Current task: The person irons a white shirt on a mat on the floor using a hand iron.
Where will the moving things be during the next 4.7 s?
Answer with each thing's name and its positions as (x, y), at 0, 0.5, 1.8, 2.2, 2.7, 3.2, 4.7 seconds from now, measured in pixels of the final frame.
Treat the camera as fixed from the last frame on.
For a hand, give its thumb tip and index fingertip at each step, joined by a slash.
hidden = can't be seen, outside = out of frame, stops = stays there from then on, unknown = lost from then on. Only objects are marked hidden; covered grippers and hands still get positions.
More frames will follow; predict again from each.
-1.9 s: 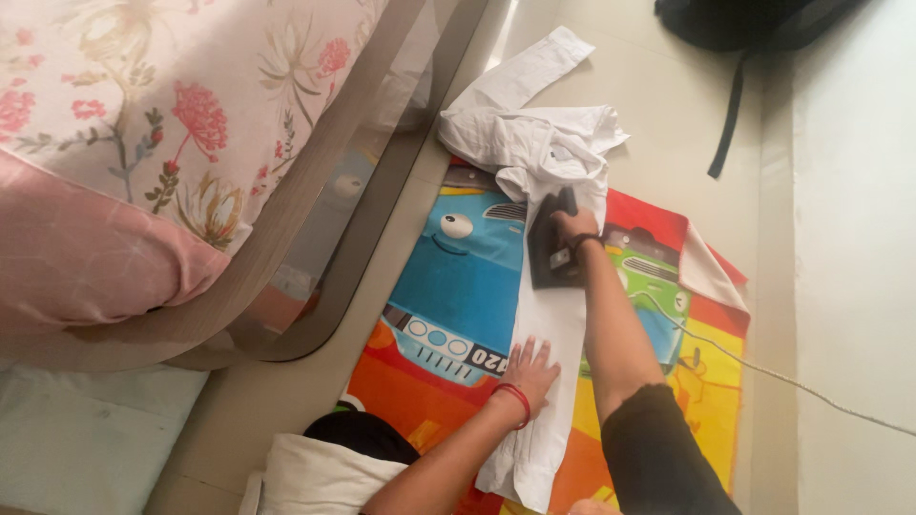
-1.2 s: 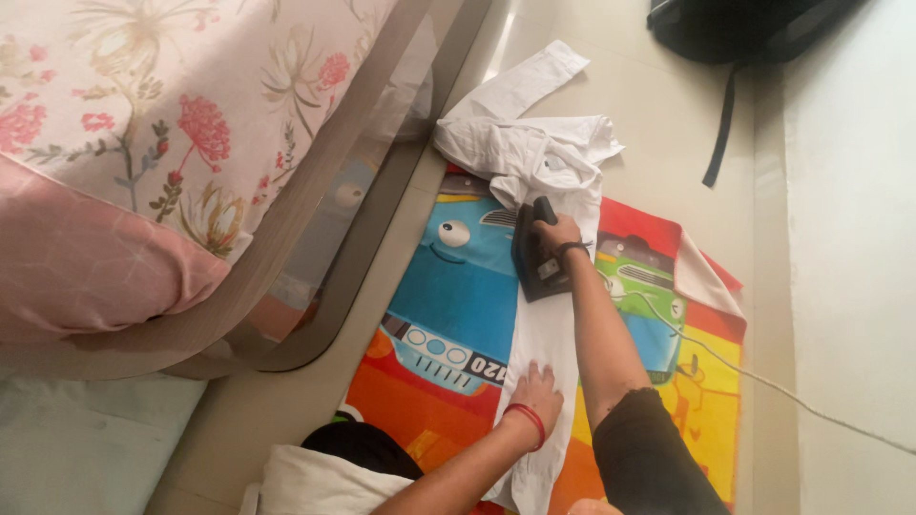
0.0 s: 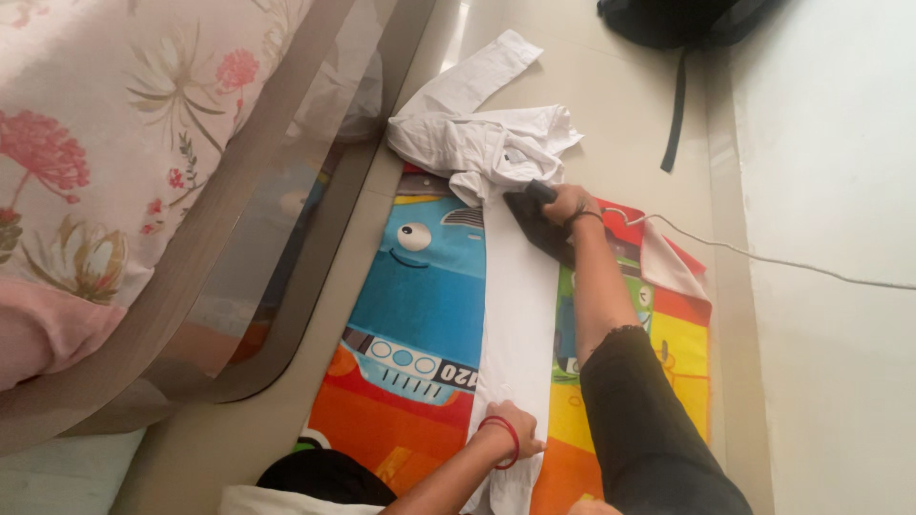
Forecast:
black clothes iron: (541, 219) (543, 234) (588, 470) (625, 426) (618, 460) (618, 482) (629, 489)
white long-sleeved shirt: (498, 186) (495, 192) (501, 223) (511, 218) (508, 216) (504, 213) (455, 303)
left hand: (545, 448)/(523, 442) (547, 448)/(523, 434) (446, 477)/(433, 455) (454, 446)/(436, 428) (463, 454)/(451, 445) (461, 449)/(447, 442) (408, 316)/(413, 302)
right hand: (547, 209)/(544, 202) (548, 211)/(558, 210) (585, 440)/(595, 424) (618, 422)/(639, 412) (577, 465)/(645, 473) (591, 483)/(626, 483) (414, 474)/(450, 431)

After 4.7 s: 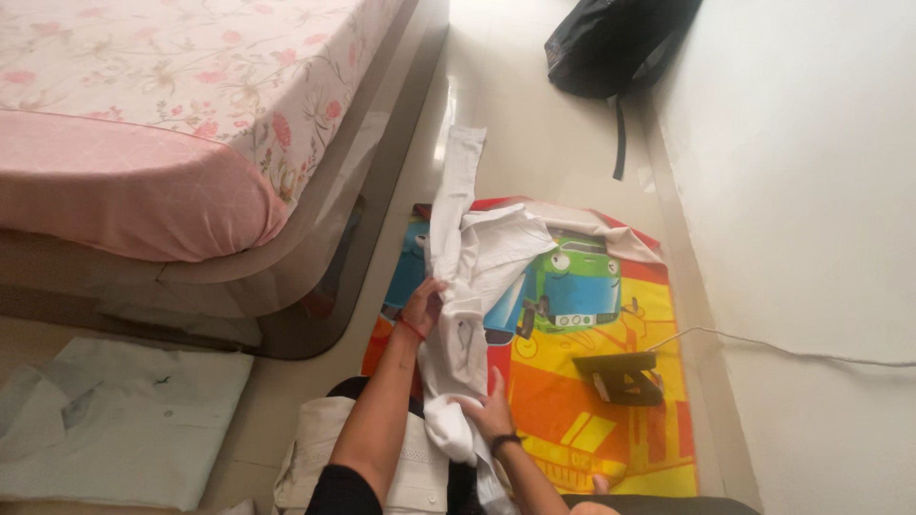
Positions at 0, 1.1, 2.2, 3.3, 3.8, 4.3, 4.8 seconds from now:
white long-sleeved shirt: (469, 279) (557, 245) (571, 254) (583, 227) (582, 229) (571, 224) (562, 225)
left hand: (436, 283)/(438, 276) (516, 376)/(522, 348) (400, 279)/(400, 290) (488, 336)/(489, 306) (487, 324)/(477, 306) (466, 309)/(463, 310) (453, 330)/(435, 302)
right hand: (458, 393)/(480, 366) (656, 246)/(677, 220) (521, 379)/(521, 385) (496, 204)/(506, 188) (505, 172)/(508, 152) (507, 227)/(508, 218) (517, 268)/(531, 258)

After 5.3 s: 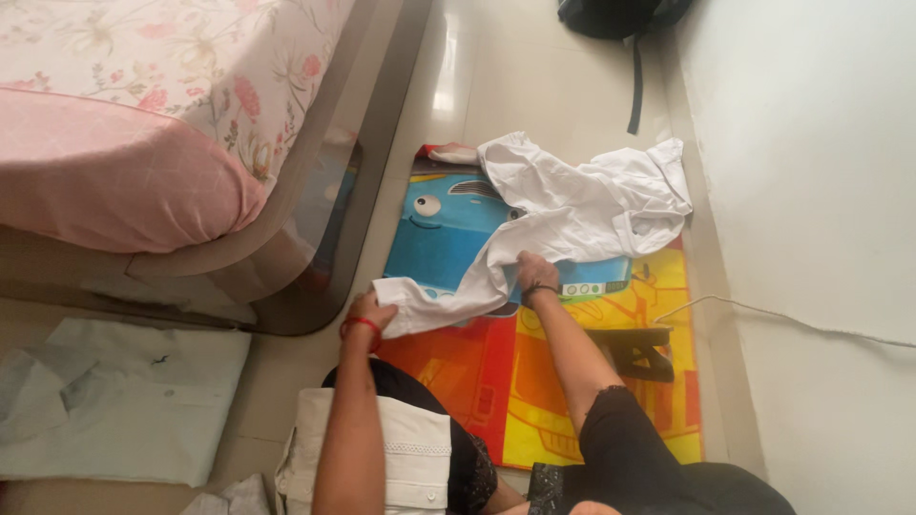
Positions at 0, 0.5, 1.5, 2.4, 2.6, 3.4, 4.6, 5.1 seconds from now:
black clothes iron: (634, 353) (634, 353) (634, 353) (634, 353) (634, 353) (634, 353) (624, 324) (615, 310)
white long-sleeved shirt: (572, 215) (570, 224) (585, 251) (561, 206) (573, 205) (581, 224) stops
left hand: (393, 308)/(386, 298) (357, 329)/(341, 312) (468, 435)/(446, 419) (433, 363)/(435, 340) (446, 370)/(449, 351) (434, 368)/(431, 361) (415, 372)/(410, 373) (411, 364)/(411, 365)
right hand: (522, 260)/(520, 260) (547, 277)/(552, 276) (458, 307)/(461, 299) (597, 196)/(602, 198) (626, 177)/(632, 179) (620, 338)/(623, 345) (631, 324)/(659, 318) (619, 293)/(634, 289)

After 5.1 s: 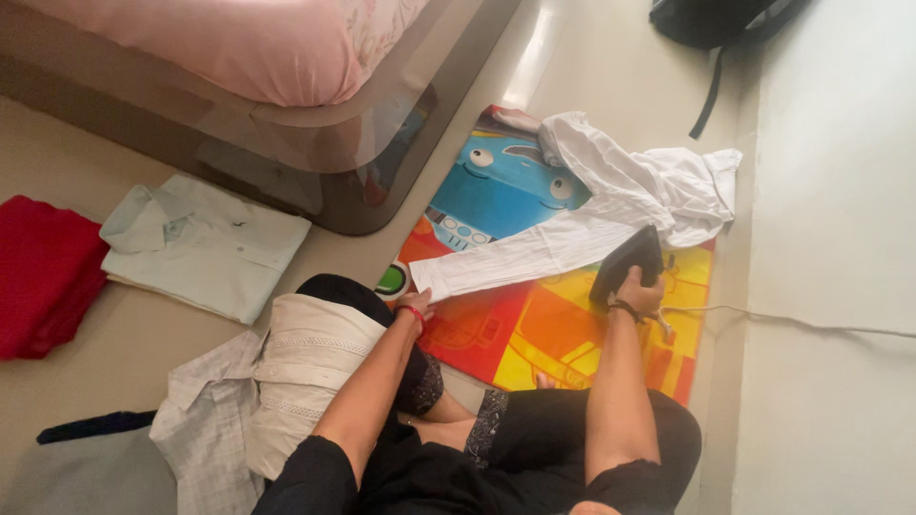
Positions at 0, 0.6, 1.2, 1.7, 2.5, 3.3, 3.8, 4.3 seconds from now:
black clothes iron: (628, 267) (539, 232) (552, 238) (552, 240) (569, 236) (551, 251) (532, 262) (528, 258)
left hand: (433, 285)/(433, 289) (432, 297)/(426, 302) (438, 279)/(431, 271) (481, 295)/(481, 297) (482, 300)/(482, 299) (482, 299)/(481, 300) (473, 302)/(471, 299) (419, 288)/(400, 292)
right hand: (637, 261)/(653, 262) (540, 237)/(534, 228) (547, 253)/(549, 244) (553, 249)/(542, 238) (575, 253)/(560, 243) (550, 269)/(541, 258) (535, 275)/(524, 265) (530, 270)/(523, 259)

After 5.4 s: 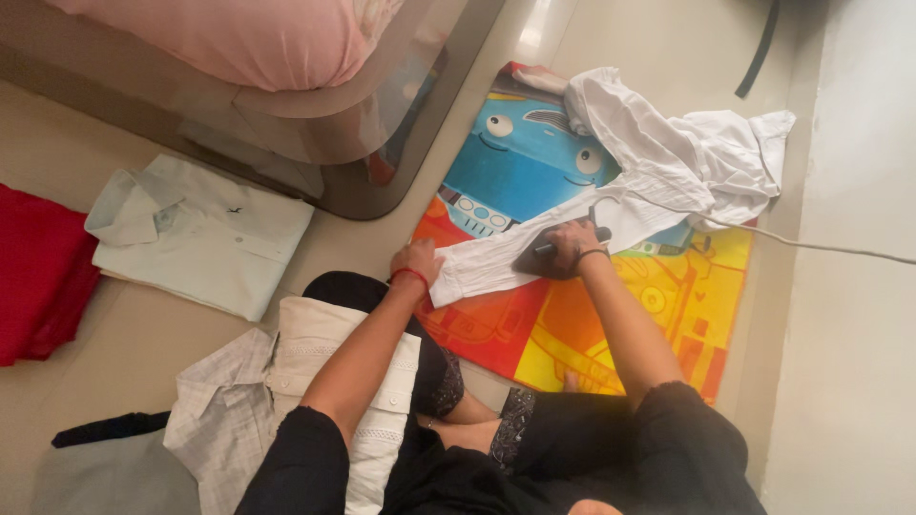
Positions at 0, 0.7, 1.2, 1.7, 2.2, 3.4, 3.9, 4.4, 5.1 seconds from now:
black clothes iron: (554, 250) (564, 256) (558, 245) (552, 257) (534, 260) (513, 263) (578, 236) (571, 237) (554, 245)
left hand: (444, 259)/(430, 250) (477, 245)/(471, 244) (495, 285)/(495, 287) (486, 303)/(487, 301) (451, 308)/(451, 297) (448, 242)/(443, 240) (462, 241)/(450, 239) (450, 243)/(451, 243) (447, 246)/(446, 242)
right hand: (555, 259)/(552, 246) (562, 261)/(555, 249) (562, 244)/(553, 234) (555, 263)/(543, 253) (532, 267)/(522, 257) (515, 270)/(511, 265) (581, 232)/(576, 219) (572, 233)/(568, 218) (552, 238)/(553, 226)

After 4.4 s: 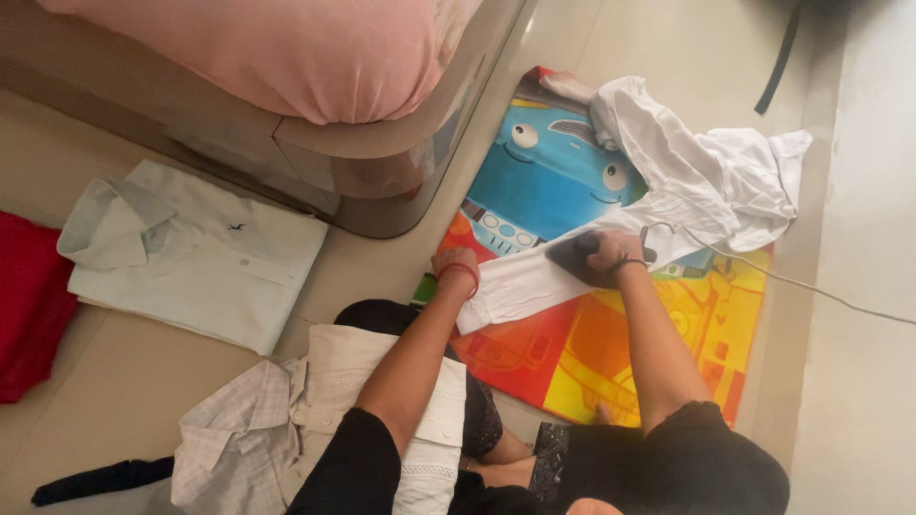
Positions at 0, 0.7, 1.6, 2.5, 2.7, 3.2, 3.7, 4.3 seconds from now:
black clothes iron: (591, 259) (578, 269) (551, 273) (541, 276) (537, 275) (544, 279) (507, 286) (498, 279)
left hand: (467, 261)/(467, 261) (464, 265)/(462, 260) (468, 269)/(466, 266) (470, 268)/(466, 263) (469, 268)/(464, 261) (455, 272)/(455, 265) (446, 258)/(443, 251) (464, 232)/(453, 214)
right hand: (592, 255)/(587, 239) (577, 263)/(576, 249) (549, 265)/(550, 255) (540, 266)/(540, 256) (535, 271)/(533, 257) (544, 262)/(548, 255) (502, 274)/(508, 266) (491, 262)/(500, 256)

